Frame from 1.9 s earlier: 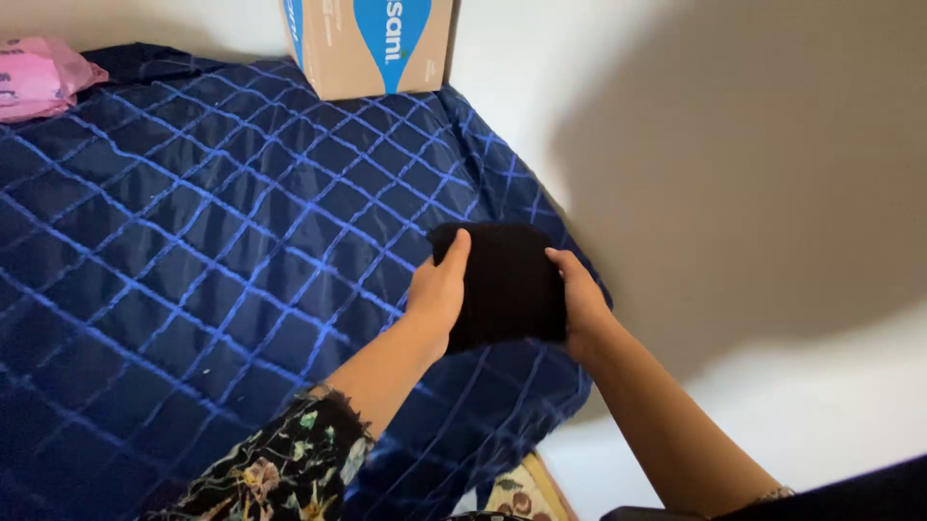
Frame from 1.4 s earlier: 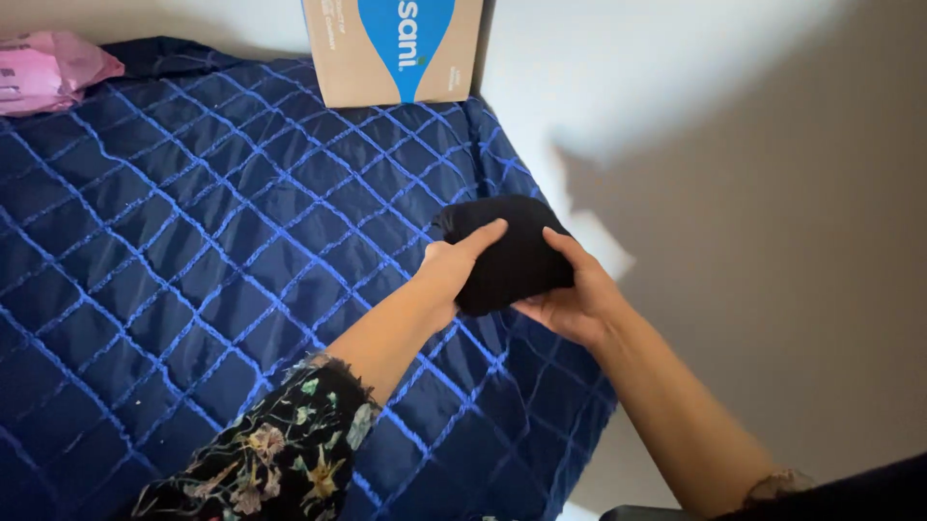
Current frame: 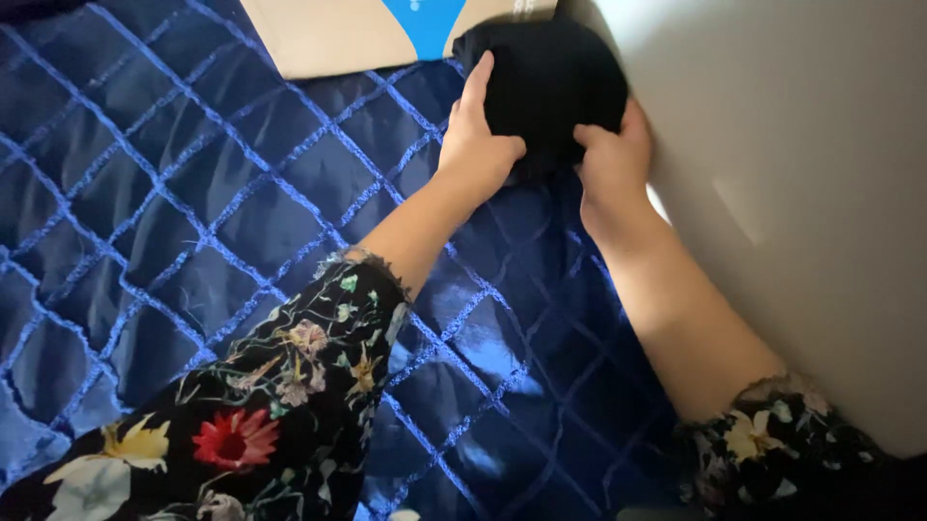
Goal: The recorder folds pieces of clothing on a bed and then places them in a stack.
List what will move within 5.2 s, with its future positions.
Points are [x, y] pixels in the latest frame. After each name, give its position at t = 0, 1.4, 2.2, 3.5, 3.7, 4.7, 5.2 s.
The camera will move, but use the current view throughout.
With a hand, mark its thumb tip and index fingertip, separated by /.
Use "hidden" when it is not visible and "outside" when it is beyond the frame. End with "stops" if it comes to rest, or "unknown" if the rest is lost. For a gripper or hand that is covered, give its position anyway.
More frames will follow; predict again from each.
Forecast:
folded black garment: [546, 95] [533, 362] hidden hidden hidden hidden hidden
left hand: [516, 148]/[486, 49] outside/[299, 508] outside unknown
right hand: [578, 128]/[599, 83] outside/[402, 488] outside unknown

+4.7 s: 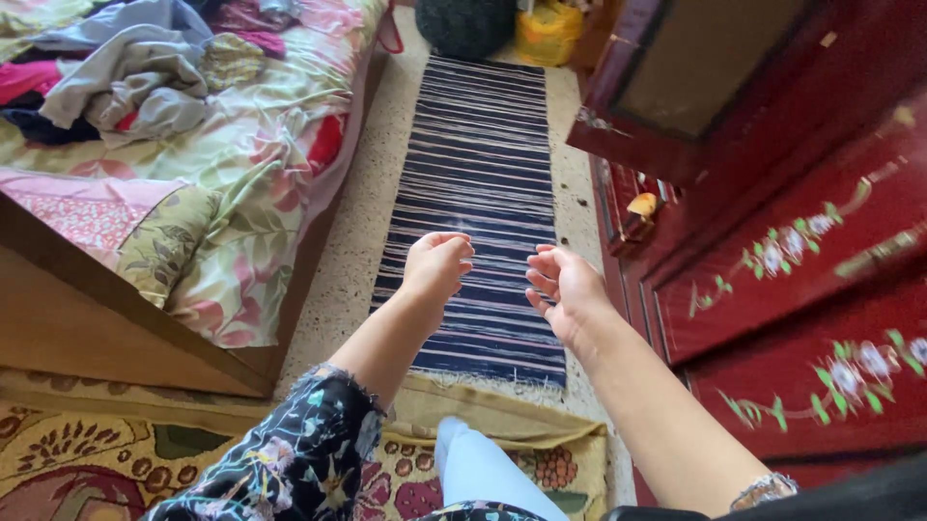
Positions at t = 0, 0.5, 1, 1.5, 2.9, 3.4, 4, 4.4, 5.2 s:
left hand: [468, 250]/[470, 243] [445, 127]/[444, 124] [402, 72]/[401, 72] [321, 13]/[322, 11] outside outside outside outside [146, 33]/[137, 40]
right hand: [546, 255]/[542, 249] [506, 127]/[499, 126] [464, 71]/[459, 71] [383, 5]/[380, 6] outside outside outside outside [185, 10]/[184, 19]

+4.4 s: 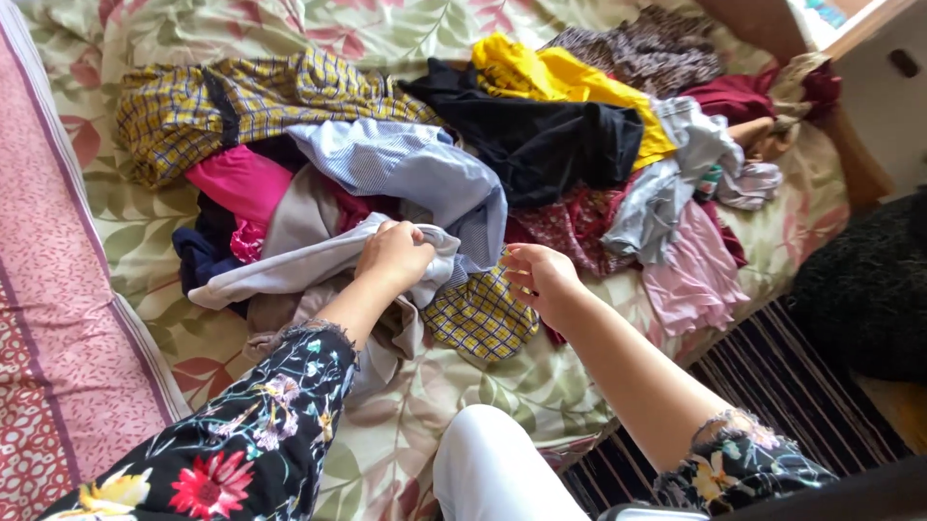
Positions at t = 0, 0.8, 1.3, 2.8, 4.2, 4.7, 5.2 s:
small white sweatpants: [322, 260] [338, 249] [344, 259] [575, 267] outside outside outside
left hand: [426, 248]/[416, 237] [407, 255]/[395, 240] [420, 284]/[403, 259] [619, 231]/[621, 223] [800, 491]/[771, 468] outside outside/[819, 455]
right hand: [519, 250]/[510, 249] [484, 252]/[475, 255] [480, 276]/[474, 281] [630, 272]/[595, 281] [892, 519]/[872, 484] outside outside

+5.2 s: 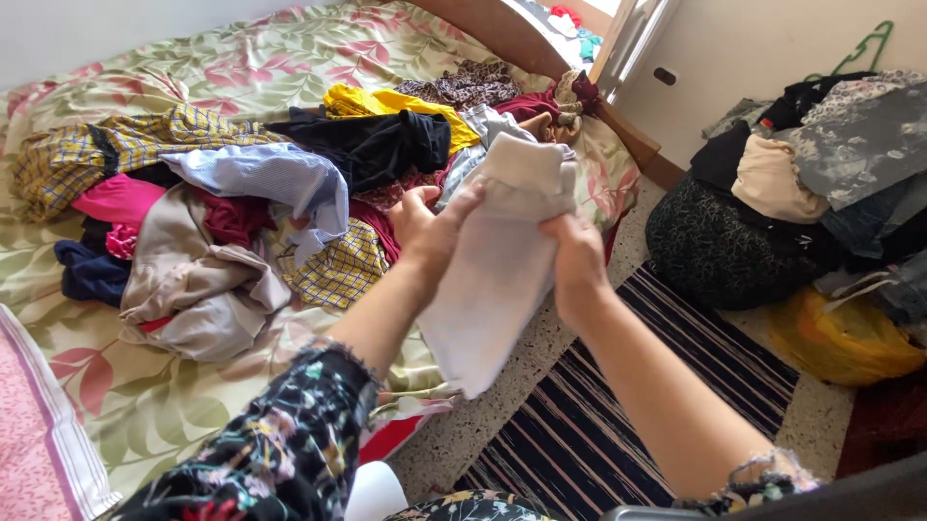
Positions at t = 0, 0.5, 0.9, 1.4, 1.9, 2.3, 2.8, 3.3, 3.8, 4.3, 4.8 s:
small white sweatpants: [497, 260] [447, 267] [387, 239] [369, 291] [356, 282] [340, 293] [329, 270] [342, 291] [325, 280] [331, 264] [346, 261]
left hand: [472, 188]/[433, 194] [410, 186]/[436, 181] [340, 187]/[331, 163] [337, 298]/[345, 229] [316, 265]/[307, 233] [292, 188]/[298, 200] [263, 171]/[293, 191] [335, 238]/[304, 184] [284, 238]/[331, 258] [293, 239]/[341, 246] [308, 233]/[349, 255]
right hand: [546, 225]/[539, 214] [522, 168]/[503, 169] [435, 208]/[442, 204] [392, 300]/[422, 224] [391, 279]/[412, 257] [379, 211]/[397, 203] [347, 251]/[358, 238] [352, 268]/[363, 250] [377, 227]/[386, 213] [386, 237]/[368, 267] [375, 244]/[367, 256]

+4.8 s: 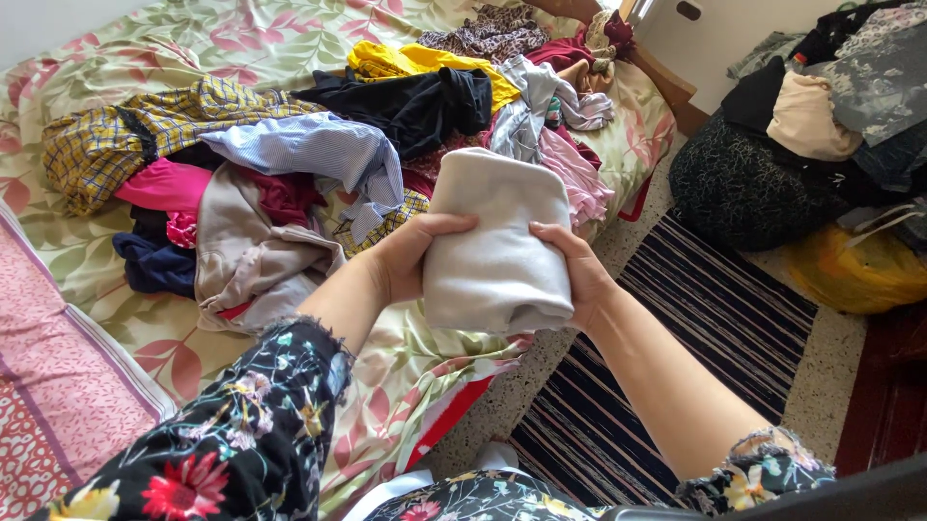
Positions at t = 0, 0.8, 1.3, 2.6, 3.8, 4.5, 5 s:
small white sweatpants: [498, 242] [495, 234] [482, 243] [480, 259] [497, 271] [485, 289] [535, 293]
left hand: [474, 218]/[497, 235] [538, 215]/[477, 203] [464, 223]/[474, 234] [502, 332]/[537, 248] [469, 233]/[489, 252] [441, 215]/[446, 245] [477, 211]/[498, 241]
right hand: [534, 223]/[504, 234] [495, 237]/[515, 207] [516, 213]/[550, 206] [527, 226]/[500, 231] [553, 213]/[512, 222] [550, 236]/[520, 253] [603, 258]/[566, 252]

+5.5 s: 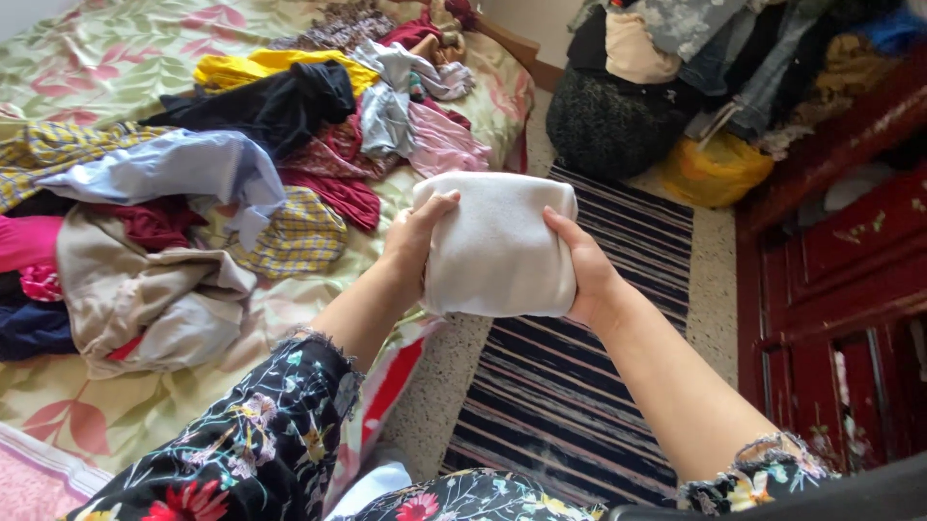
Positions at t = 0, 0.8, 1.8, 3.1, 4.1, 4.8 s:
small white sweatpants: [497, 245] [604, 360] [517, 347] [478, 361] [635, 506] outside
left hand: [452, 197]/[448, 208] [579, 327]/[560, 326] [492, 327]/[497, 323] [437, 311]/[448, 313] [618, 435]/[610, 437] outside
right hand: [549, 209]/[515, 220] [672, 321]/[619, 315] [571, 313]/[539, 307] [549, 351]/[514, 345] outside/[673, 499] outside

